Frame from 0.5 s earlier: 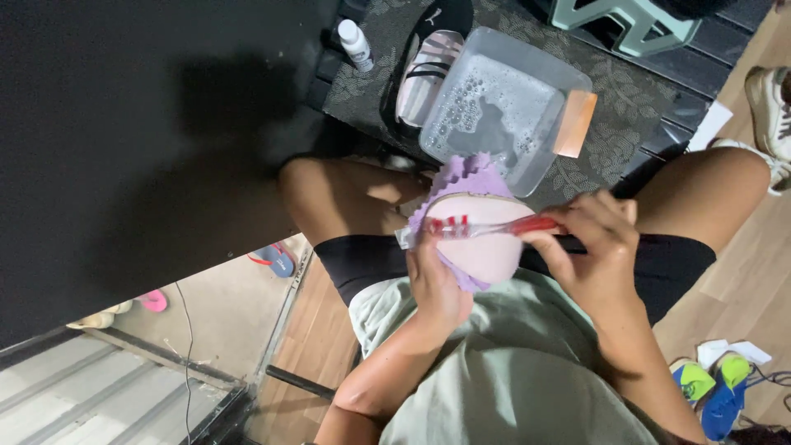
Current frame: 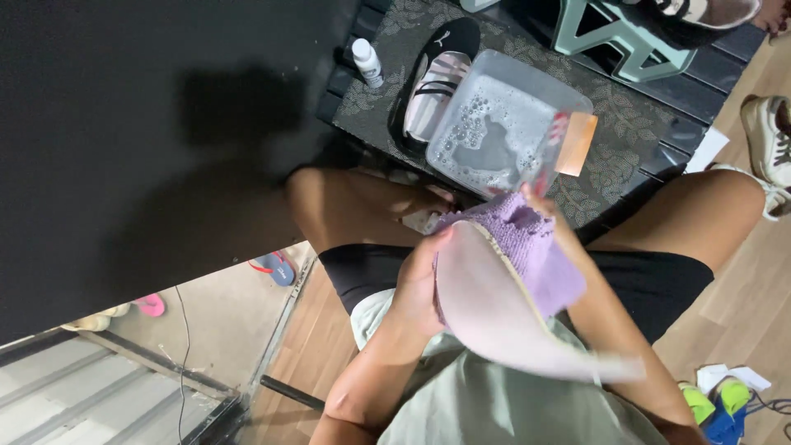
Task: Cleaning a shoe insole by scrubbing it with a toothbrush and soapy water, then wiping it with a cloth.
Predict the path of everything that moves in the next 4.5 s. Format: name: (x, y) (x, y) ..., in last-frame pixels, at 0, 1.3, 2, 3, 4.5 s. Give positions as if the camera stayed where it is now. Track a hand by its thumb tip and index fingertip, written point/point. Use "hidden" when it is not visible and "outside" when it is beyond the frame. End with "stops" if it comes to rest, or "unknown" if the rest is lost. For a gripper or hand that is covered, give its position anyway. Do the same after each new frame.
red and clear toothbrush: (548, 167) (534, 190) (492, 184) (504, 213) (580, 144)
pale pink shoe insole: (501, 311) hidden hidden hidden (496, 222)
purple cloth with white tag: (524, 242) (481, 244) (468, 231) (488, 248) (552, 192)
left hand: (442, 234)/(460, 237) (470, 239)/(458, 219) (450, 208)/(434, 190) (468, 209)/(472, 209) (504, 252)/(482, 201)
right hand: (518, 171)/(499, 208) (474, 262)/(510, 225) (463, 238)/(494, 211) (475, 230)/(492, 249) (519, 222)/(541, 202)

